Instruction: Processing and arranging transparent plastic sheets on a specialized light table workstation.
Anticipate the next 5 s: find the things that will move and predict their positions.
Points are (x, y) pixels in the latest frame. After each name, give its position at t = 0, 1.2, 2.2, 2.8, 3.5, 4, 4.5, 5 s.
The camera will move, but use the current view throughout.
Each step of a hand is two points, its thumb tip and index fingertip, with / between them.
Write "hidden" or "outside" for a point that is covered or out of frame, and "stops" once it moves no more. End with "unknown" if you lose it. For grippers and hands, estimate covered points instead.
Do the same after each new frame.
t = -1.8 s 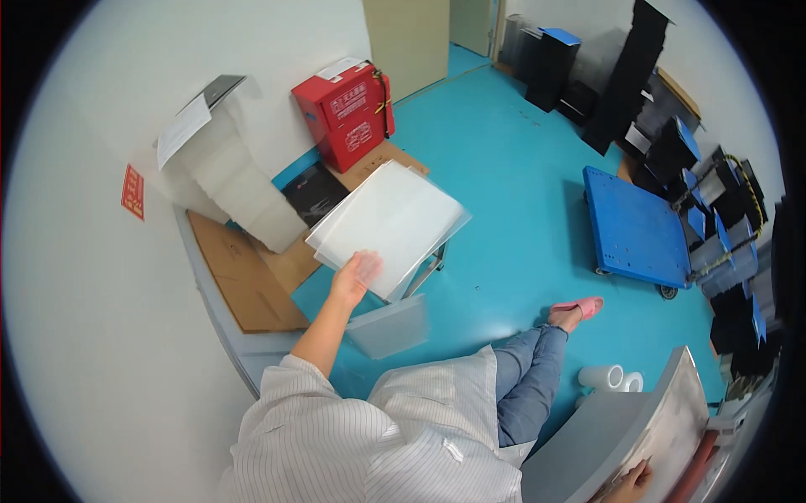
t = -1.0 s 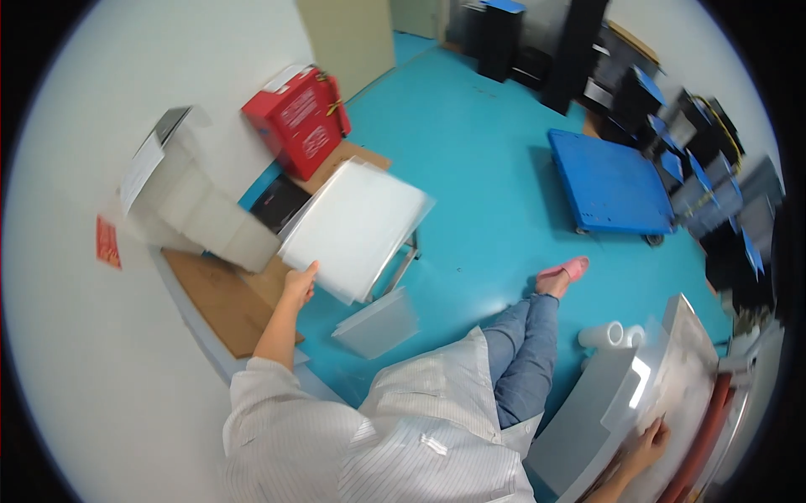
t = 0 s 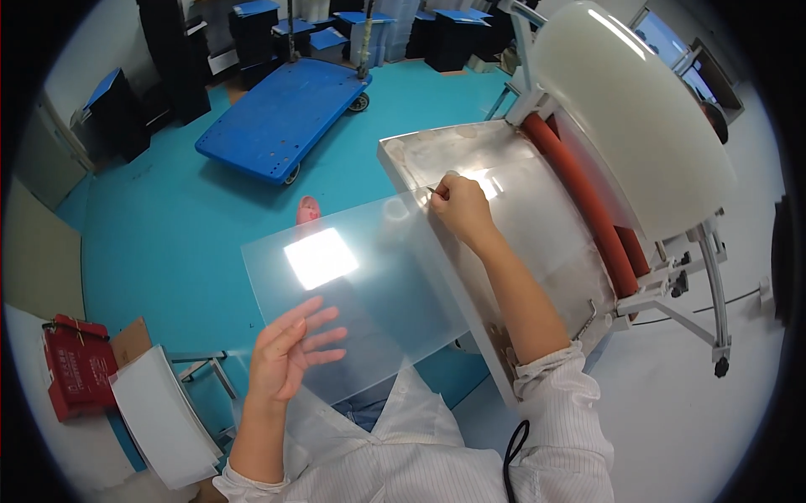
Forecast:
small metal blade: (431, 190) (493, 247) (482, 260) (481, 260) (437, 189) (424, 192) (501, 332) hidden
transparent plastic sheets: (353, 296) (325, 313) (352, 301) (409, 280) (359, 300) (340, 307) (342, 313) (183, 381)
left hand: (300, 318)/(317, 301) (253, 346)/(265, 321) (313, 321)/(318, 306) (384, 283)/(389, 279) (303, 311)/(317, 302) (279, 312)/(295, 298) (273, 319)/(289, 305) (171, 443)/(169, 423)
right hand: (439, 196)/(443, 199) (496, 263)/(497, 265) (485, 269)/(488, 272) (485, 269)/(488, 273) (443, 195)/(447, 196) (432, 199)/(435, 199) (511, 335)/(517, 335) (498, 266)/(499, 270)

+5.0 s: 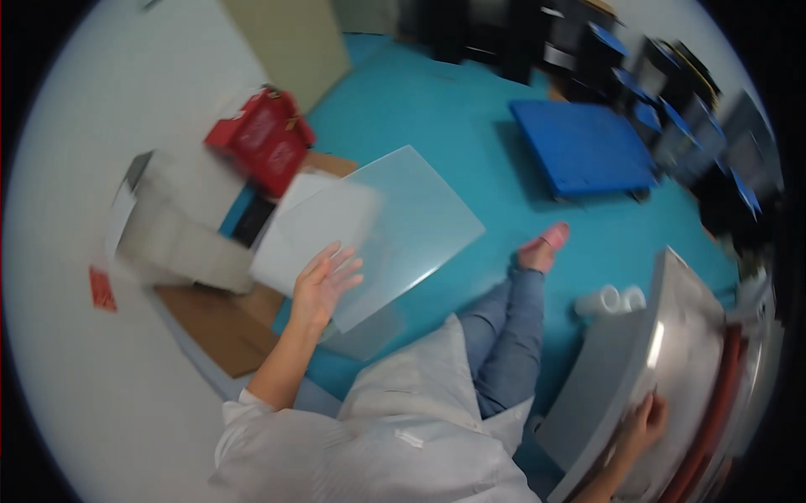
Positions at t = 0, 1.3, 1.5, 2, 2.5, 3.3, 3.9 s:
small metal blade: hidden (651, 382) (657, 362) (661, 305) (662, 302) (668, 379) (660, 383)
transparent plastic sheets: (390, 236) (318, 235) stops
transparent plastic sheets: hidden (606, 339) (586, 327) (583, 316) (594, 316) (568, 313) (572, 326)
left hand: (327, 257)/(339, 245) (437, 273)/(432, 296) (549, 303)/(556, 318) (557, 303)/(561, 300) (594, 302)/(590, 299) (533, 286)/(539, 276) (570, 317)/(572, 314)
right hand: (651, 396)/(648, 398) (650, 386)/(647, 390) (655, 369)/(655, 371) (661, 313)/(661, 317) (663, 311)/(663, 314) (659, 390)/(657, 396) (655, 389)/(653, 393)

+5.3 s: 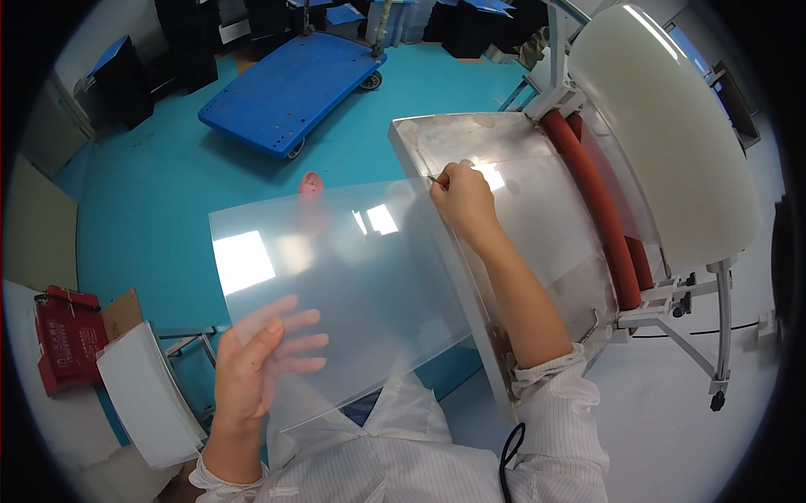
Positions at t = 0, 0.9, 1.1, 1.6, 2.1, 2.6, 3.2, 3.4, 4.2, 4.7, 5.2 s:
small metal blade: (432, 179) (495, 282) hidden hidden hidden hidden (488, 186) (455, 176) (483, 264) (508, 254) (501, 256)
transparent plastic sheets: (338, 296) (296, 318) (218, 340) (145, 402) (149, 394) stops
transparent plastic sheets: hidden hidden hidden hidden hidden (461, 253) (391, 270) (367, 278) (359, 293) (329, 299) (331, 301)
left hand: (275, 317)/(292, 301) (223, 354)/(235, 330) (176, 402)/(180, 377) (155, 445)/(150, 432) (175, 439)/(194, 452) (266, 335)/(280, 354) (354, 296)/(368, 279) (320, 311)/(335, 290) (307, 314)/(323, 288) (240, 345)/(253, 315) (287, 325)/(294, 303)
right hand: (439, 186)/(444, 188) (495, 296)/(500, 301) (495, 271)/(496, 276) (491, 259)/(493, 260) (497, 254)/(499, 257) (497, 274)/(496, 274) (493, 197)/(494, 199) (463, 184)/(467, 186) (489, 272)/(493, 272) (508, 272)/(511, 279) (502, 267)/(503, 269)

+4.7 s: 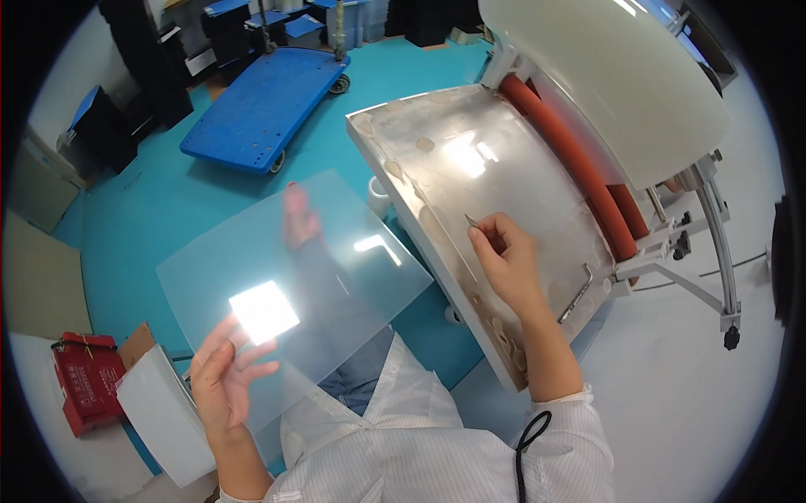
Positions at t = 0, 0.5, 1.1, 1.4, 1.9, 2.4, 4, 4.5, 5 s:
small metal blade: (471, 220) (466, 224) (463, 231) (456, 229) (402, 162) (406, 167) hidden hidden (468, 237)
transparent plastic sheets: (296, 287) (309, 292) (385, 251) (361, 266) (322, 281) (313, 285) (168, 426) (167, 417) (167, 417)
left hand: (227, 341)/(238, 315) (271, 321)/(278, 301) (362, 265)/(371, 259) (335, 277)/(349, 269) (268, 303)/(288, 293) (257, 295)/(280, 284) (182, 462)/(185, 450) (191, 440)/(205, 456) (334, 285)/(361, 281)
right hand: (474, 238)/(479, 244) (469, 234)/(471, 236) (467, 240)/(471, 245) (465, 235)/(467, 239) (410, 166)/(417, 168) (413, 171)/(418, 171) (471, 235)/(475, 242) (492, 229)/(492, 232) (475, 241)/(476, 242)

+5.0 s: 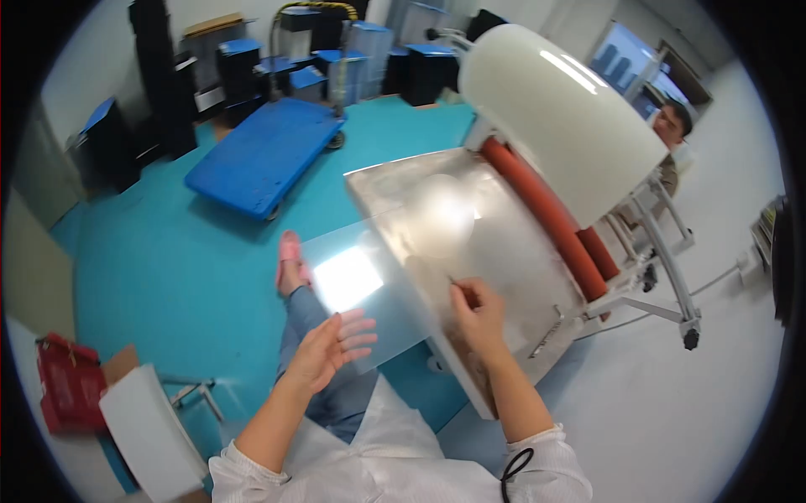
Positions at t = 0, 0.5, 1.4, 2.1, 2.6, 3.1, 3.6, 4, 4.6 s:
small metal blade: (452, 280) (415, 210) (433, 307) hidden hidden hidden (436, 280) (443, 223) (390, 214)
transparent plastic sheet: (378, 292) (345, 303) (308, 316) (175, 378) (151, 436) stops
transparent plastic sheets: hidden hidden hidden hidden hidden hidden (394, 279) (359, 297) (315, 300)
left hand: (333, 317)/(356, 317) (303, 323)/(315, 311) (253, 331)/(272, 317) (158, 432)/(153, 412) (164, 473)/(160, 463) (178, 477)/(191, 495) (282, 350)/(298, 361) (334, 313)/(347, 301) (268, 333)/(282, 320)
right hand: (458, 284)/(459, 286) (421, 216)/(425, 218) (440, 311)/(443, 311) (454, 287)/(456, 292) (444, 279)/(446, 285) (446, 274)/(447, 279) (442, 287)/(442, 290) (448, 229)/(452, 230) (396, 220)/(401, 222)

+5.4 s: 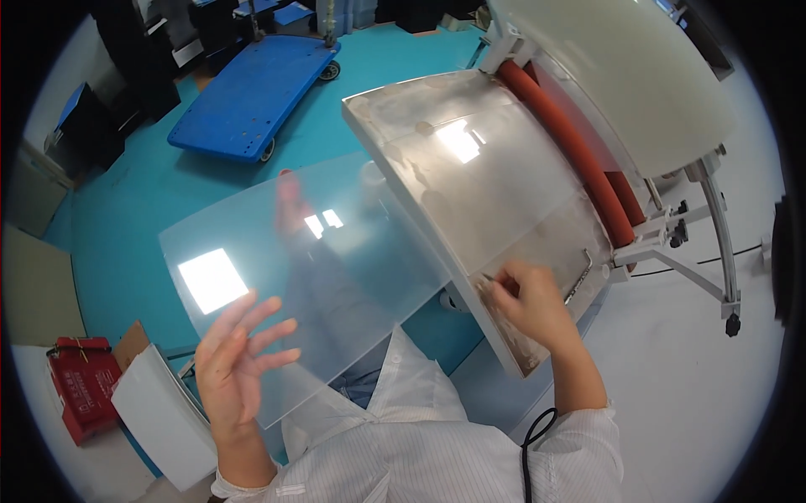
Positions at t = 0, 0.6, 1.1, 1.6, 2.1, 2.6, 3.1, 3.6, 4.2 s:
small metal blade: (487, 278) (459, 224) (458, 218) (473, 217) (454, 200) (392, 149) (419, 183) (476, 241) hidden
transparent plastic sheets: (309, 279) (308, 294) (337, 271) (382, 245) (349, 257) (309, 273) (302, 278) (262, 309) (155, 441)
left hand: (241, 326)/(255, 297) (267, 334)/(269, 307) (291, 305)/(291, 282) (359, 259)/(363, 247) (320, 280)/(332, 264) (255, 308)/(268, 288) (249, 302)/(267, 278) (204, 358)/(211, 330) (177, 464)/(169, 453)
right hand: (497, 284)/(504, 286) (462, 233)/(465, 236) (464, 230)/(465, 231) (475, 227)/(476, 229) (459, 207)/(464, 208) (400, 155)/(405, 156) (428, 190)/(433, 191) (480, 250)/(486, 253) (473, 222)/(472, 228)

